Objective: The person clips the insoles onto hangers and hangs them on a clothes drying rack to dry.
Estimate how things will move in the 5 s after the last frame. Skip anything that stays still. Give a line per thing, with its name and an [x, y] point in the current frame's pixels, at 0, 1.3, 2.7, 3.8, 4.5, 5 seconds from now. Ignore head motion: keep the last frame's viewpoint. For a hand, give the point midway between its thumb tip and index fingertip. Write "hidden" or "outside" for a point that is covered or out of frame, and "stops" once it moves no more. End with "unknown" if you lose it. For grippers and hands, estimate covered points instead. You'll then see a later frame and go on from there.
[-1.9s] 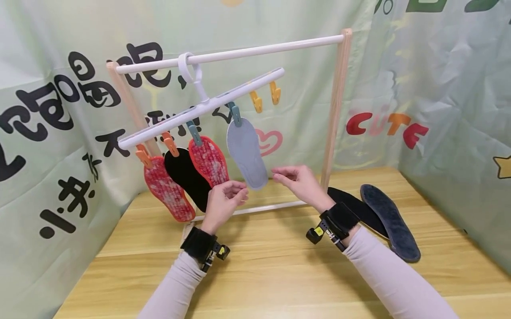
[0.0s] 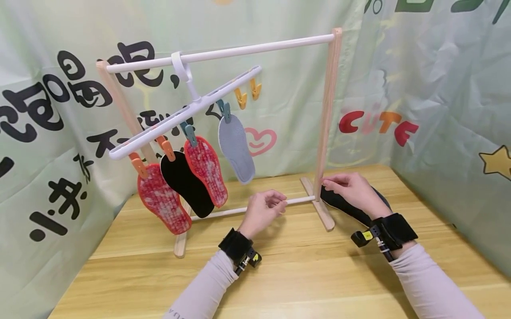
black insole: [350, 208] [350, 208] [353, 188] [355, 188] [352, 189] [355, 186]
left hand: [291, 204] [325, 208] [346, 201] [351, 203] [348, 202] [348, 199]
right hand: [328, 183] [345, 180] [341, 181] [343, 183] [348, 185] [353, 180]

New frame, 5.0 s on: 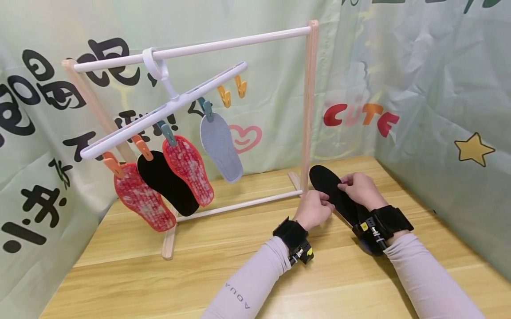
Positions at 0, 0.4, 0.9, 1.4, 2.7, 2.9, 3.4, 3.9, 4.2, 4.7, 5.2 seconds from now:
black insole: [337, 195] [332, 197] [335, 194] [330, 196] [322, 192] [319, 192] [307, 192] [294, 187] [284, 186] [269, 182] [258, 176]
left hand: [337, 205] [327, 202] [324, 194] [324, 196] [317, 194] [314, 194] [303, 194] [291, 189] [281, 186] [266, 182] [254, 176]
right hand: [345, 185] [343, 185] [345, 180] [344, 182] [338, 181] [335, 181] [323, 182] [310, 178] [300, 177] [287, 166] [270, 139]

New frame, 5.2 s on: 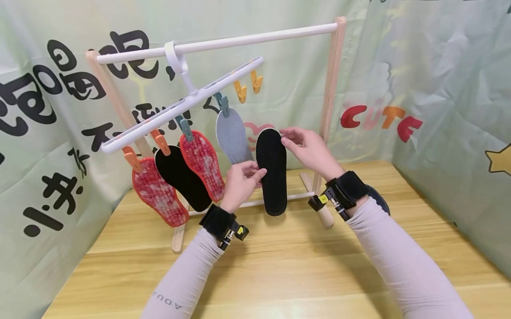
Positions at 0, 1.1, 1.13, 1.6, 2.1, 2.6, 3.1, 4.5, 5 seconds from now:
black insole: [272, 172] [258, 163] [258, 163] [254, 162] stops
left hand: [268, 172] [253, 162] [253, 162] [250, 162] stops
right hand: [285, 136] [252, 101] [251, 101] [243, 97] [245, 93] [244, 96] [248, 93] [242, 91] [243, 91]

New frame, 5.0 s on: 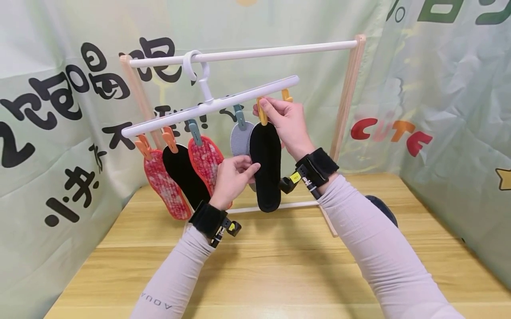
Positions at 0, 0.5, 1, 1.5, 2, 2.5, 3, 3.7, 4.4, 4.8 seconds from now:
black insole: [267, 167] [267, 166] [268, 165] [268, 164] [268, 163] [268, 163] [267, 161] [267, 160] [269, 157] [267, 146]
left hand: [262, 166] [262, 164] [263, 164] [263, 163] [263, 163] [263, 164] [262, 167] [262, 172] [265, 178] [271, 181]
right hand: [263, 98] [263, 99] [263, 100] [263, 101] [263, 102] [265, 107] [270, 118] [280, 135] [287, 148] [290, 155]

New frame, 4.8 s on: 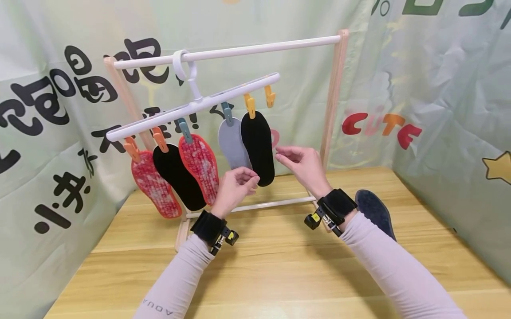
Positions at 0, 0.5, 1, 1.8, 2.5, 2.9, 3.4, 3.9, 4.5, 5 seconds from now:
left hand: [262, 179] [274, 182] [288, 186] [302, 199] [320, 207] [334, 211] [347, 219] [361, 226] [365, 233] [371, 239]
right hand: [280, 153] [286, 162] [296, 172] [314, 187] [331, 192] [343, 191] [355, 194] [368, 195] [380, 202] [393, 207]

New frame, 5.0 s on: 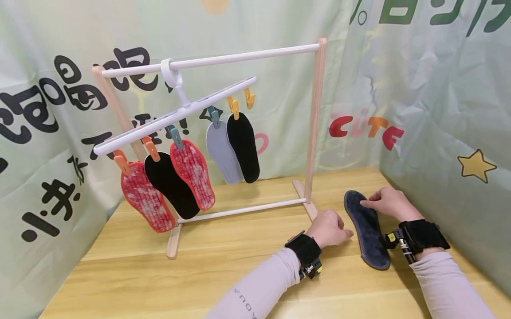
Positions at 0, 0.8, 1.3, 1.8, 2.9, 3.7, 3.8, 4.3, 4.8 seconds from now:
dark blue-gray fleece insole: [367, 229] [363, 227] [361, 228] [362, 235] [354, 230] [346, 226] [345, 226] [343, 226] [330, 221]
left hand: [353, 235] [357, 237] [360, 235] [362, 240] [358, 240] [350, 237] [349, 237] [346, 231] [339, 222]
right hand: [372, 204] [377, 213] [371, 214] [372, 217] [370, 211] [364, 207] [363, 207] [360, 205] [356, 202]

